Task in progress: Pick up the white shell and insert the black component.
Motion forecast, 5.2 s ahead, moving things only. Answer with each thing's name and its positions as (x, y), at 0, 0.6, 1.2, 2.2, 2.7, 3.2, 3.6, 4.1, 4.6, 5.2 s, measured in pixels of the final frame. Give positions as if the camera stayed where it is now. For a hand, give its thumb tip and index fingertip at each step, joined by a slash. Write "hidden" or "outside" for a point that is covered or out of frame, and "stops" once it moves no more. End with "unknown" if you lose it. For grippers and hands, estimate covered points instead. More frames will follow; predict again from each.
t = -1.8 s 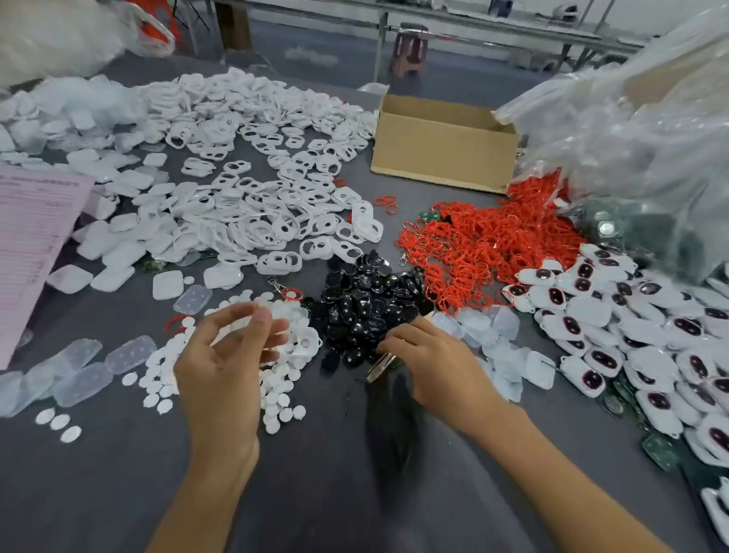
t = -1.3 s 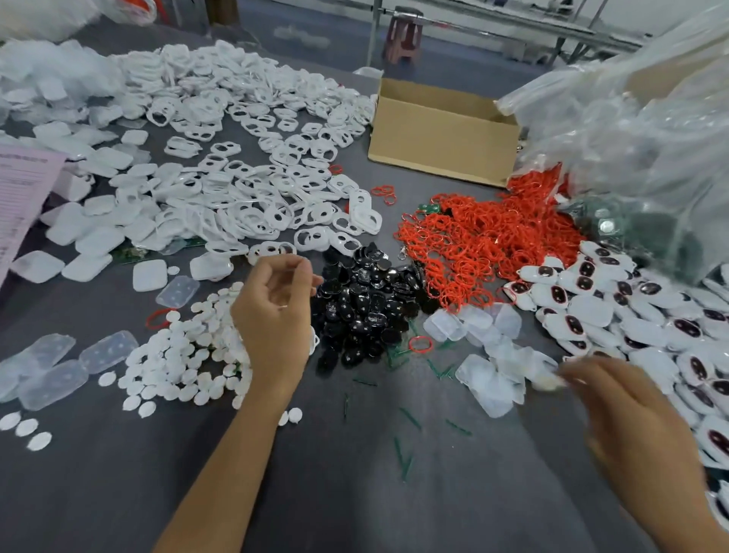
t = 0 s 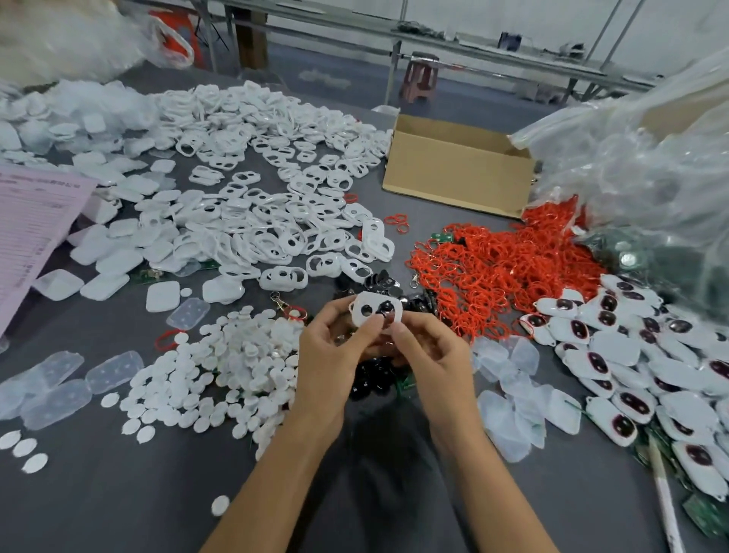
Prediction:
white front shell with oval opening: (376, 309) (370, 325) (373, 318) (403, 339) (400, 343) (388, 338) (387, 335) (391, 334) stops
red oval ring: hidden hidden hidden (483, 336) (441, 310) (406, 324) (408, 324) (397, 320) stops
left hand: (381, 316)/(370, 298) (378, 312)/(384, 311) (374, 309)/(381, 303) (406, 334)/(408, 326) (413, 328)/(417, 324) (404, 329)/(406, 326) (406, 327)/(407, 327) (392, 321)/(406, 319) (394, 322)/(400, 304) (388, 317)/(405, 314)
right hand: (393, 325)/(384, 318) (394, 313)/(381, 314) (412, 348)/(398, 339) (485, 333)/(482, 326) (432, 312)/(441, 301) (414, 326)/(406, 316) (409, 328)/(410, 324) (417, 316)/(413, 316) (412, 315)/(409, 318) (409, 318)/(406, 308)

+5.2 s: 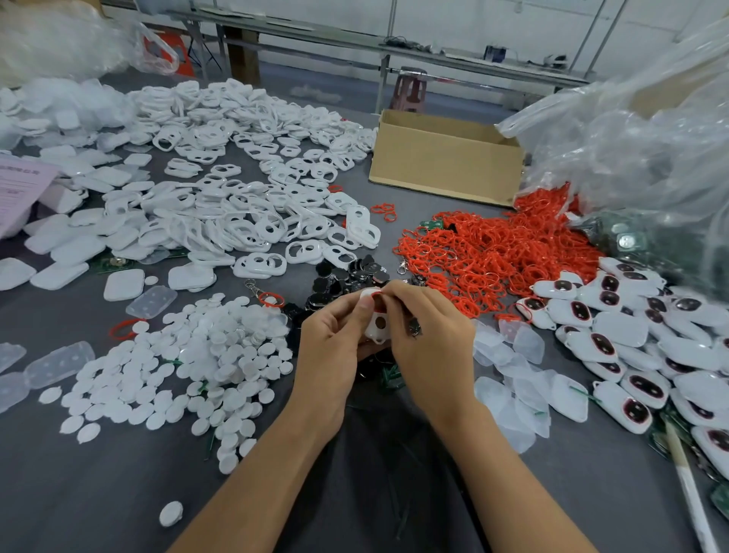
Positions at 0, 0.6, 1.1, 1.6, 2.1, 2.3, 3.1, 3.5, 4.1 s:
white front shell with oval opening: (376, 316) (377, 319) (375, 322) (375, 324) (376, 326) (370, 321) (374, 318) (356, 310) (364, 313)
red oval ring: (379, 303) (380, 307) (378, 311) (380, 314) (380, 316) (373, 309) (376, 306) (356, 299) (364, 301)
left hand: (369, 295)/(388, 293) (374, 301)/(389, 293) (371, 303)/(385, 295) (376, 303)/(388, 296) (372, 304)/(385, 297) (365, 299)/(381, 293) (370, 300)/(383, 291) (353, 300)/(366, 289) (359, 304)/(373, 293)
right hand: (393, 295)/(389, 285) (398, 296)/(391, 288) (394, 301)/(385, 298) (397, 305)/(385, 300) (397, 305)/(384, 302) (382, 303)/(379, 291) (386, 296)/(369, 298) (434, 298)/(418, 290) (434, 296)/(417, 302)

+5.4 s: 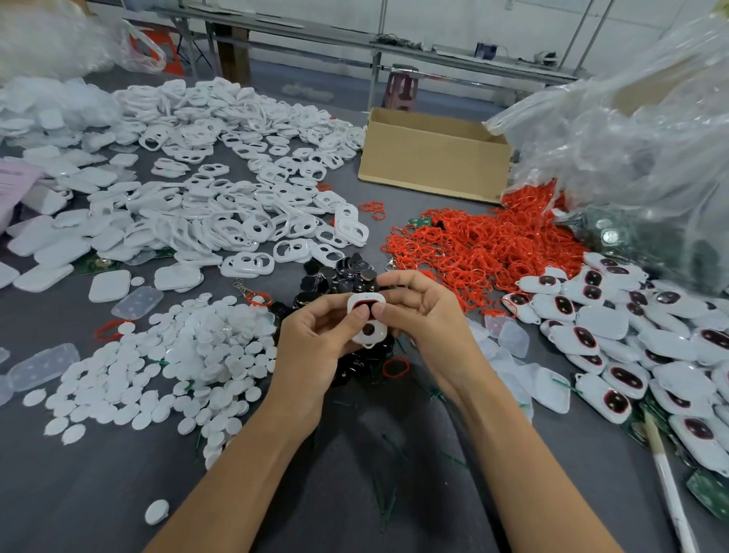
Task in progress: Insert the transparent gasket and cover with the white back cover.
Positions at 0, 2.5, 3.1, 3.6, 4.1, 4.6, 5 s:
white front shell with oval opening: (367, 318) (371, 323) (369, 322) (364, 321) (358, 324) (342, 323) (355, 328)
black oval component: (366, 309) (361, 322) (358, 320) (354, 319) (347, 320) (332, 322) (343, 324)
left hand: (366, 309)/(368, 297) (365, 324)/(371, 307) (361, 326)/(363, 307) (360, 321)/(359, 306) (362, 318)/(357, 304) (346, 318)/(344, 304) (357, 327)/(363, 311)
right hand: (368, 308)/(375, 283) (372, 293)/(361, 279) (391, 315)/(372, 319) (393, 319)/(367, 316) (366, 309)/(363, 309) (359, 311)/(357, 318) (508, 328)/(517, 334)

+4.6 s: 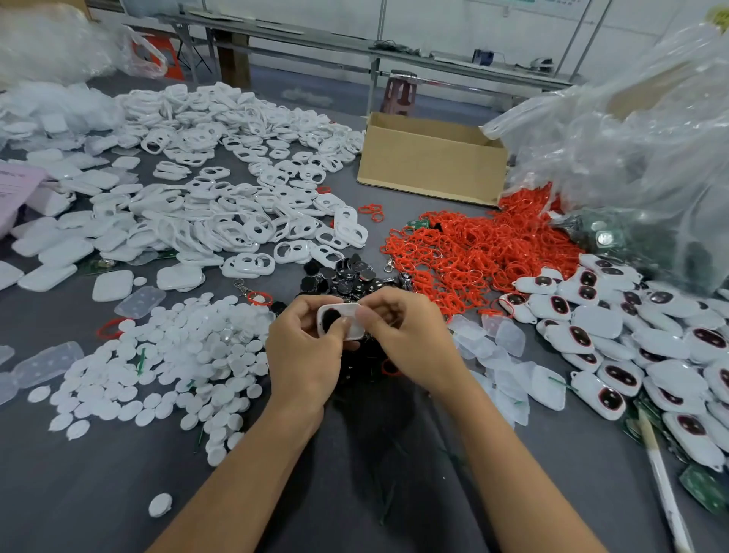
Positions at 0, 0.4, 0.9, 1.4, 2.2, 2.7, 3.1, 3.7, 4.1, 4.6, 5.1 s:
white front shell with oval opening: (342, 322) (354, 326) (360, 328) (358, 320) (358, 314) (354, 312) (357, 309) (355, 315) (356, 322) stops
black oval component: (331, 320) (343, 323) (349, 325) (346, 320) (349, 320) (347, 318) (347, 311) (347, 316) (348, 326) (353, 328) hidden
transparent gasket: (510, 337) (501, 329) (498, 311) (387, 279) (362, 303) (356, 305) (355, 308) (354, 315) (355, 323) stops
left hand: (345, 317)/(344, 303) (357, 326)/(362, 310) (363, 328)/(365, 311) (361, 319)/(357, 309) (372, 328)/(359, 296) (370, 327)/(358, 294) (359, 318)/(359, 296) (343, 305)/(357, 298) (342, 302)/(359, 303) (352, 313)/(364, 303) (349, 317)/(357, 305)
right hand: (359, 310)/(357, 317) (504, 328)/(514, 334) (499, 296)/(507, 300) (391, 286)/(372, 268) (379, 313)/(372, 296) (378, 312)/(372, 296) (376, 321)/(369, 300) (380, 307)/(373, 288) (372, 312)/(367, 297) (375, 310)/(368, 298) (421, 300)/(415, 285)

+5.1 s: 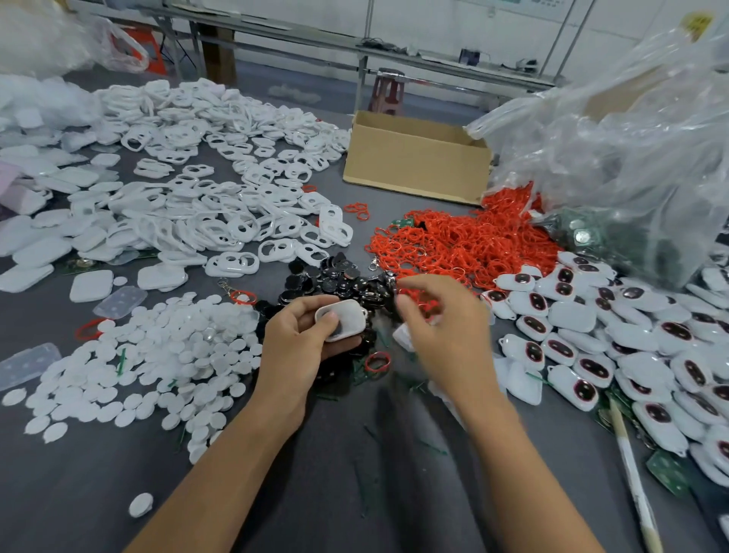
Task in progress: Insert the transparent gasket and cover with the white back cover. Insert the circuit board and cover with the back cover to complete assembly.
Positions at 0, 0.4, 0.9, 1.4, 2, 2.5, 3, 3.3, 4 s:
bunch of assembled white key fobs: (615, 336) (658, 348) (686, 362) (708, 356) (715, 336) (725, 341) outside outside (649, 347)
right hand: (403, 297)/(398, 282) (592, 325)/(632, 316) (548, 310)/(556, 285) outside (494, 301)/(489, 289) (526, 309)/(516, 285) (645, 326)/(636, 297) outside (610, 351)/(620, 343)

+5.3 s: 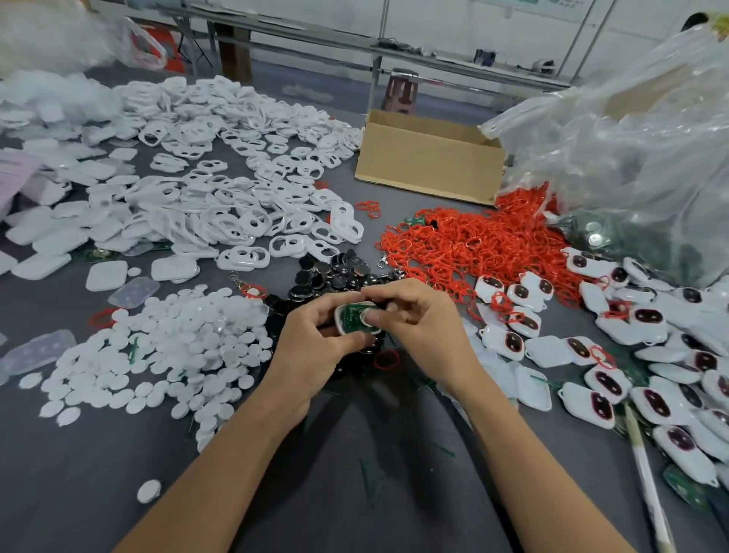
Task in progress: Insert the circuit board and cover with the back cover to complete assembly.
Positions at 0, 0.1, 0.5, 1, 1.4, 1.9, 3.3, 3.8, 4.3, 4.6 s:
white back cover: (174, 268) (174, 268) (174, 268) (174, 268) (174, 268) (174, 268) (156, 266) (247, 251) (360, 268) (383, 292)
left hand: (374, 341)/(370, 296) (373, 338)/(366, 296) (371, 341)/(366, 297) (354, 323)/(367, 298) (353, 317)/(350, 295) (352, 313)/(367, 298) unknown
right hand: (365, 315)/(362, 292) (363, 319)/(362, 296) (371, 318)/(364, 304) (371, 319)/(363, 305) (369, 316)/(363, 304) (368, 313)/(361, 299) (165, 273)/(164, 262) (224, 275)/(222, 230) (354, 275)/(347, 249) (371, 278)/(384, 276)

